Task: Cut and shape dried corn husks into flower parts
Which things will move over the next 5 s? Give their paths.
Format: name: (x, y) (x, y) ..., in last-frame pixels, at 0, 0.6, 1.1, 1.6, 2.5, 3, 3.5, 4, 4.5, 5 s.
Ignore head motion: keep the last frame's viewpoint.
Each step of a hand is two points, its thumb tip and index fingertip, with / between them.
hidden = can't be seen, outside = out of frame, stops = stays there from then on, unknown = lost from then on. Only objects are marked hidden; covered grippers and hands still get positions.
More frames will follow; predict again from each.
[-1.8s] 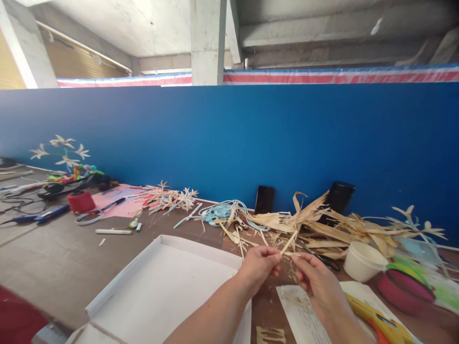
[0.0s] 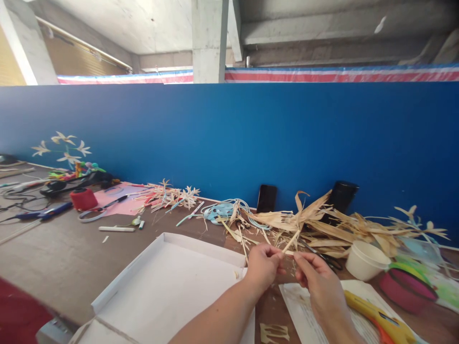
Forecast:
thin wooden stick: (283, 252) (282, 252) (290, 255) (287, 254) (292, 256) (289, 254) (282, 251) (285, 253) (290, 254) (298, 253)
left hand: (286, 252)/(284, 256) (279, 255)/(284, 257) (290, 259)/(290, 255) (286, 256)/(289, 254) (293, 260)/(290, 254) (290, 257)/(289, 257) (277, 256)/(282, 256) (283, 256)/(284, 256) (294, 257)/(290, 252) (296, 260)/(289, 252)
right hand: (296, 254)/(294, 256) (290, 249)/(288, 248) (291, 252)/(293, 252) (293, 256)/(292, 248) (295, 256)/(297, 254) (294, 256)/(293, 256) (295, 255)/(292, 259) (294, 255)/(291, 253) stops

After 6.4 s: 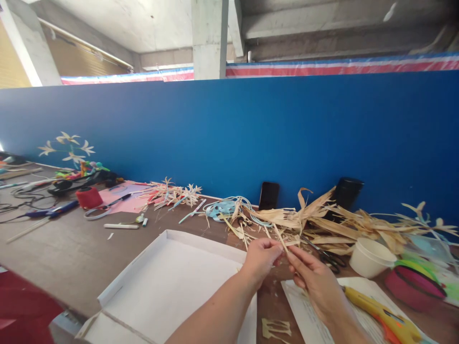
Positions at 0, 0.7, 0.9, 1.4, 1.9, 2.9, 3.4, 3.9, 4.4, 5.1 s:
thin wooden stick: (288, 255) (292, 248) (318, 242) (284, 248) (290, 253) (328, 250) (325, 249) (322, 250) (319, 249) (295, 258)
small corn husk petal: (285, 246) (285, 247) (279, 240) (282, 251) (284, 244) (289, 273) stops
small corn husk petal: hidden hidden hidden hidden hidden hidden hidden hidden (297, 282) (284, 251)
left hand: (282, 246)/(284, 251) (284, 251)/(282, 256) (277, 245)/(276, 251) (280, 251)/(281, 256) (278, 248)/(280, 254) (278, 270)/(279, 279) (275, 269)/(276, 277) (292, 286)/(294, 287) (290, 283)/(291, 284) (283, 253)/(284, 252)
right hand: (290, 254)/(286, 243) (301, 255)/(293, 241) (315, 246)/(318, 234) (289, 255)/(284, 244) (292, 254)/(290, 238) (326, 248)/(325, 237) (323, 247)/(322, 239) (321, 248)/(319, 241) (319, 249)/(316, 242) (298, 259)/(292, 251)

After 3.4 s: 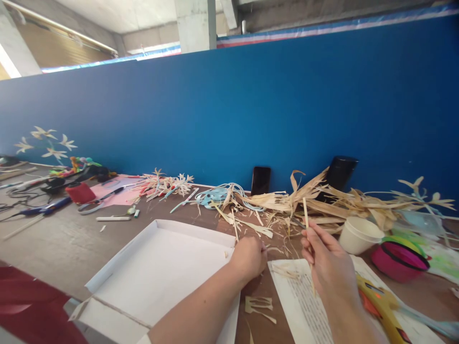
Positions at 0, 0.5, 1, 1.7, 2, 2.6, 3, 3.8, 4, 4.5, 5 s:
thin wooden stick: (308, 230) (305, 231) (302, 230) (278, 240) (277, 240) (280, 238) (275, 242) (273, 239) (276, 238) (270, 239) (266, 233)
small corn husk petal: hidden hidden (281, 262) (269, 234) (270, 235) (281, 228) (280, 232) (275, 229) (273, 234) (273, 228) (268, 234)
left hand: (261, 251)/(262, 258) (276, 266)/(278, 266) (273, 263)/(276, 264) (267, 236)/(269, 235) (267, 237)/(270, 237) (272, 232)/(274, 239) (271, 237)/(271, 241) (266, 235)/(267, 240) (268, 237)/(268, 242) (266, 233)/(268, 240) (263, 237)/(265, 243)
right hand: (305, 228)/(306, 220) (303, 229)/(303, 222) (301, 230)/(300, 223) (280, 240)/(276, 234) (277, 240)/(273, 232) (280, 238)/(278, 232) (275, 242)/(271, 233) (275, 240)/(272, 228) (277, 240)/(274, 231) (274, 240)/(273, 226) (279, 245)/(268, 229)

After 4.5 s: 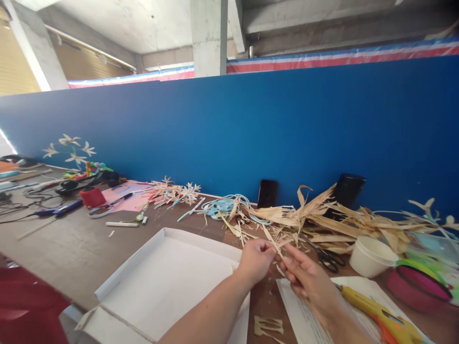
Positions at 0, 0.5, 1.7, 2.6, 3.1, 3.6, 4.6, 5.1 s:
thin wooden stick: (280, 255) (276, 249) (316, 249) (316, 251) (312, 251) (316, 264) (285, 258) (276, 248)
small corn husk petal: (283, 244) (277, 250) (282, 271) hidden hidden hidden hidden hidden
small corn husk petal: hidden hidden hidden hidden (291, 291) (292, 262) (284, 246) (277, 254)
left hand: (276, 249)/(278, 256) (273, 252)/(275, 259) (273, 267)/(278, 268) (281, 285)/(283, 287) (281, 280)/(285, 282) (281, 262)/(283, 261) (282, 251)/(283, 254) (280, 255)/(281, 261)
right hand: (285, 256)/(282, 241) (290, 262)/(278, 245) (315, 246)/(314, 236) (314, 247)/(312, 238) (310, 248)/(308, 239) (298, 254)/(297, 245) (285, 258)/(282, 245) (291, 263)/(279, 246)

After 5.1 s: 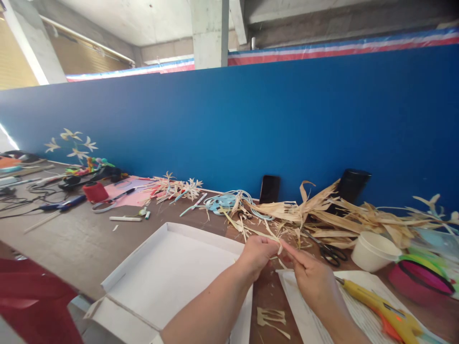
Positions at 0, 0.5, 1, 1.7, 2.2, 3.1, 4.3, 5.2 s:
thin wooden stick: (279, 242) (285, 251) (306, 246) (306, 246) (286, 251) (318, 260) (312, 258) (297, 291)
small corn husk petal: (280, 247) (284, 238) (285, 239) (285, 240) (281, 246) (294, 251) (291, 247) (251, 223)
left hand: (282, 249)/(284, 255) (282, 242)/(282, 248) (280, 247)/(279, 251) (280, 247)/(280, 252) (280, 250)/(280, 254) (283, 257)/(286, 259) (291, 249)/(284, 250) (260, 224)/(258, 223)
right hand: (294, 257)/(282, 240) (290, 251)/(287, 236) (304, 245)/(305, 232) (304, 245)/(303, 233) (289, 252)/(283, 242) (299, 247)/(302, 240) (296, 247)/(298, 230) (298, 294)/(292, 283)

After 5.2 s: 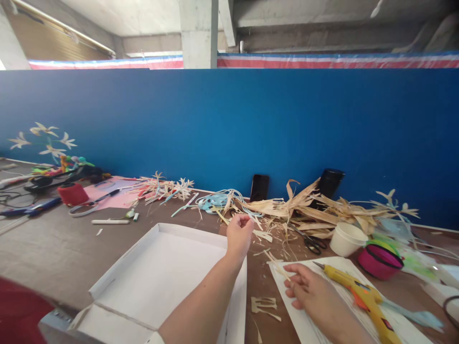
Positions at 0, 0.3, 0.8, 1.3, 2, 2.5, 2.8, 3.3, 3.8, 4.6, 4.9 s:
thin wooden stick: (287, 277) (265, 288) stops
black-handled scissors: (311, 242) (311, 242) (307, 238) (298, 241) (277, 247) (276, 251) (274, 251) (274, 251) (274, 252) (283, 246) (284, 247)
small corn husk petal: (244, 220) (252, 221) (257, 225) (258, 224) (260, 223) (263, 223) stops
left hand: (253, 220)/(250, 220) (257, 224)/(256, 223) (262, 229)/(262, 228) (263, 227)/(261, 228) (263, 223)/(261, 226) (264, 224)/(261, 227) (264, 224)/(262, 227) (264, 224)/(263, 228) (264, 224)/(263, 229) (266, 227)/(263, 228) (267, 228)/(263, 226)
right hand: (287, 281)/(281, 271) (306, 249)/(301, 250) (316, 243)/(310, 237) unknown

